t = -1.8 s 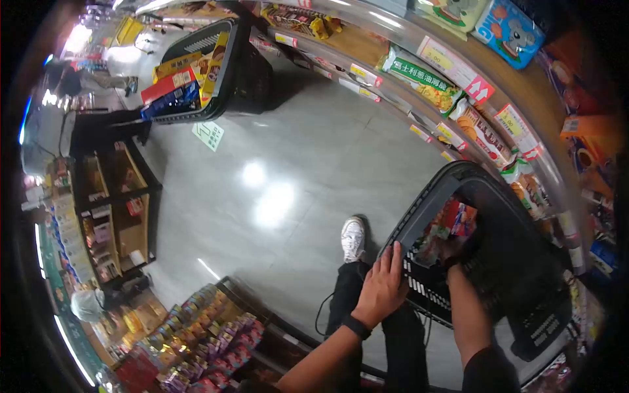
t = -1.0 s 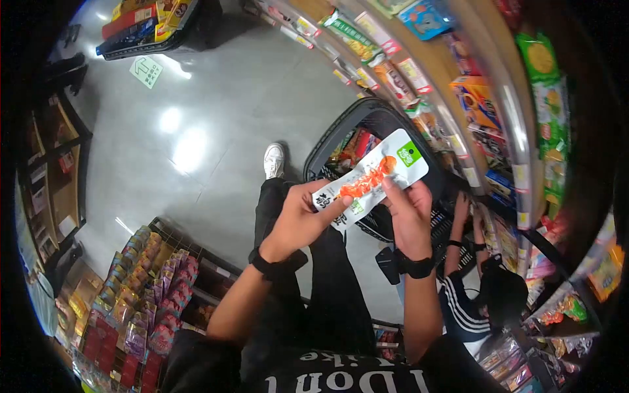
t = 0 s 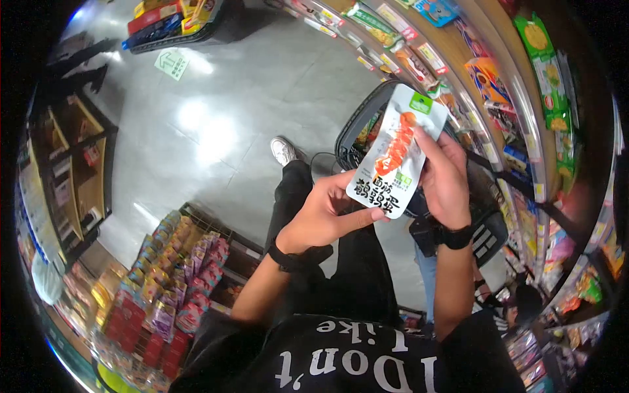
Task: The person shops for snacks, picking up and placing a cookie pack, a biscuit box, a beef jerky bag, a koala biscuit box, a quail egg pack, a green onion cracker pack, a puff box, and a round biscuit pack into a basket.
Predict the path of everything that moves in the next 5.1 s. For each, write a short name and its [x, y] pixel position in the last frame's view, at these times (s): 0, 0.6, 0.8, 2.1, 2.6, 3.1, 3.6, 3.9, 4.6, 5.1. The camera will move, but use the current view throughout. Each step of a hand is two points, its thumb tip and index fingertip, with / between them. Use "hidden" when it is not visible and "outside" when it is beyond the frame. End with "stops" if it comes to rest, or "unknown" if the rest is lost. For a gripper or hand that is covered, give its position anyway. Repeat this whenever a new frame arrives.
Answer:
white quail egg snack pack: [397, 150] [316, 93] [337, 91] [284, 97] [276, 89] [275, 88] [279, 92] [281, 92] [268, 84] [267, 81]
left hand: [381, 214]/[388, 187] [301, 156]/[308, 130] [315, 140]/[321, 121] [277, 106]/[276, 106] [271, 97]/[270, 96] [271, 100]/[269, 95] [276, 103]/[273, 97] [275, 107]/[269, 99] [263, 98]/[261, 92] [262, 95]/[260, 89]
right hand: [420, 128]/[408, 123] [326, 80]/[327, 74] [336, 101]/[341, 91] [279, 101]/[283, 101] [277, 91]/[278, 93] [275, 88]/[276, 89] [280, 90]/[280, 95] [283, 92]/[285, 93] [270, 88]/[272, 88] [270, 85]/[272, 85]

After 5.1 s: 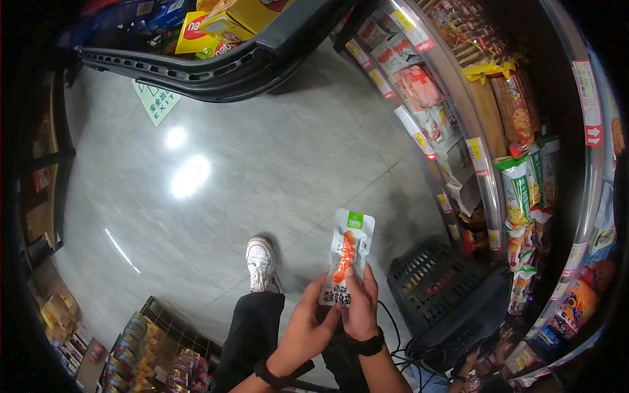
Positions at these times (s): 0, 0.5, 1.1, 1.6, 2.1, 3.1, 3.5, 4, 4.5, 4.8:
white quail egg snack pack: [347, 257] [342, 254] [355, 246] [362, 244] [379, 245] [395, 119] [402, 52] [404, 47] [403, 42] [414, 44]
left hand: [344, 307]/[332, 276] [334, 299]/[328, 273] [334, 292]/[334, 276] [331, 285]/[342, 280] [341, 288]/[346, 279] [331, 311]/[327, 297] [323, 307]/[318, 293] [331, 309]/[327, 294] [335, 314]/[331, 301] [337, 315]/[331, 302]
right hand: [350, 269]/[347, 258] [346, 264]/[342, 253] [363, 261]/[355, 240] [377, 260]/[360, 245] [377, 263]/[374, 250] [393, 127]/[398, 124] [396, 56]/[407, 51] [402, 60]/[412, 47] [398, 53]/[402, 61] [404, 49]/[418, 59]

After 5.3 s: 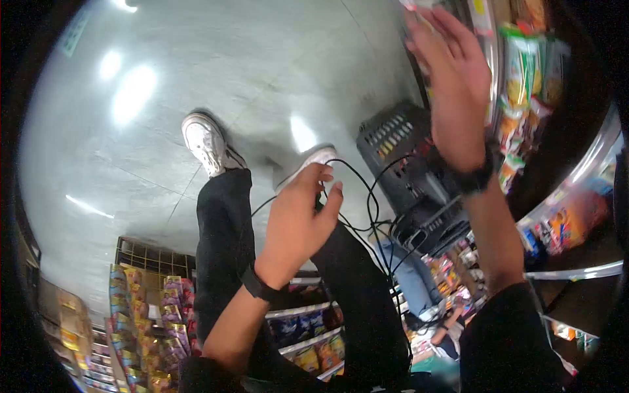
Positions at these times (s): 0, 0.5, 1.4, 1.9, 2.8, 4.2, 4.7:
green and white onion cracker pack: hidden hidden [406, 166] [469, 362] outside outside outside
left hand: [335, 186]/[328, 176] [423, 222]/[420, 205] [411, 235]/[412, 217] [484, 361]/[474, 338] unknown
right hand: [425, 34]/[431, 15] [443, 189]/[437, 184] [398, 177]/[401, 171] [454, 368]/[479, 357] outside outside outside/[484, 390]

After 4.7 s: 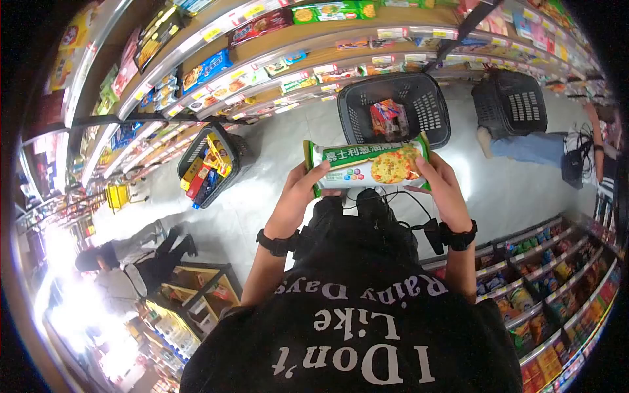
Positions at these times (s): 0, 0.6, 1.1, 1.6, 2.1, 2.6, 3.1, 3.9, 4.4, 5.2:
green and white onion cracker pack: [368, 166] [280, 154] [246, 157] [283, 133] [280, 101] [287, 71] [290, 72] hidden hidden hidden
red and blue puff box: [389, 112] [389, 112] hidden hidden hidden hidden hidden [388, 112] [386, 115] [329, 139]
left hand: [324, 163]/[332, 161] [240, 158]/[256, 162] [223, 161]/[229, 161] [266, 137]/[269, 139] [265, 109]/[266, 111] [278, 82]/[273, 78] [293, 114]/[287, 108] [347, 146]/[339, 134] [346, 146]/[341, 136] [278, 147]/[283, 133]
right hand: [420, 157]/[410, 153] [325, 137]/[328, 136] [262, 150]/[269, 146] [295, 126]/[299, 123] [292, 97]/[296, 91] [291, 77]/[298, 68] [305, 80]/[312, 72] [370, 112]/[375, 115] [373, 116]/[377, 116] [313, 158]/[324, 147]

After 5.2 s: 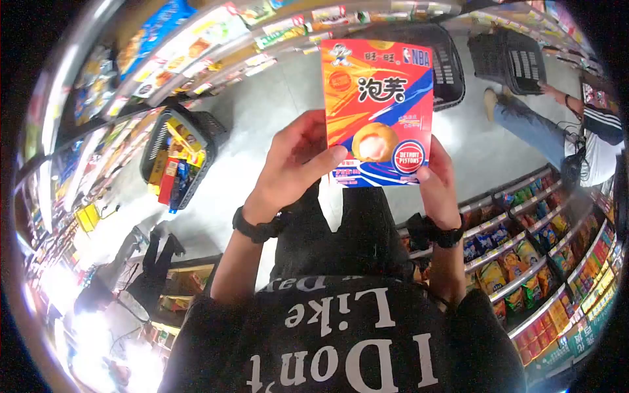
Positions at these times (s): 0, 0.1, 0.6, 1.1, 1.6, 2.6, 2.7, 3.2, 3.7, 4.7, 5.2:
red and blue puff box: [377, 113] [367, 141] [280, 285] [268, 289] [259, 285] [261, 268] [262, 268] [209, 261] [230, 240] [265, 87] [276, 55]
left hand: [346, 151]/[341, 118] [324, 195]/[322, 145] [247, 310]/[239, 274] [241, 309]/[247, 270] [234, 309]/[229, 269] [229, 302]/[227, 250] [229, 304]/[226, 252] [187, 282]/[242, 225] [218, 282]/[242, 207] [263, 99]/[253, 85] [276, 60]/[270, 56]
right hand: [410, 168]/[410, 141] [413, 211]/[413, 169] [340, 318]/[343, 263] [323, 322]/[323, 279] [315, 318]/[313, 268] [324, 295]/[321, 250] [326, 295]/[323, 250] [235, 328]/[232, 300] [275, 280]/[281, 244] [287, 98]/[282, 79] [286, 65]/[283, 47]

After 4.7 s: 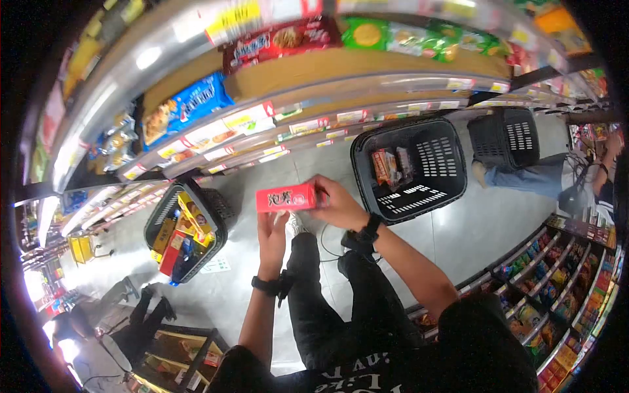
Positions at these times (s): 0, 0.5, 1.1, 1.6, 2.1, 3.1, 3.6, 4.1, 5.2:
red and blue puff box: [287, 198] [292, 153] [306, 155] [311, 152] [317, 153] stops
left hand: [284, 210]/[275, 193] [292, 159]/[286, 153] [305, 166]/[298, 156] [313, 164]/[307, 153] [313, 165]/[304, 155] [312, 166]/[303, 155] [312, 164]/[304, 153] [311, 163]/[305, 152] [313, 163]/[310, 153]
right hand: [308, 213]/[304, 193] [301, 164]/[298, 145] [314, 160]/[312, 142] [319, 154]/[319, 139] [322, 153]/[325, 138] [325, 152]/[332, 139] [332, 150]/[328, 145] [325, 158]/[325, 147] [332, 153]/[331, 149]

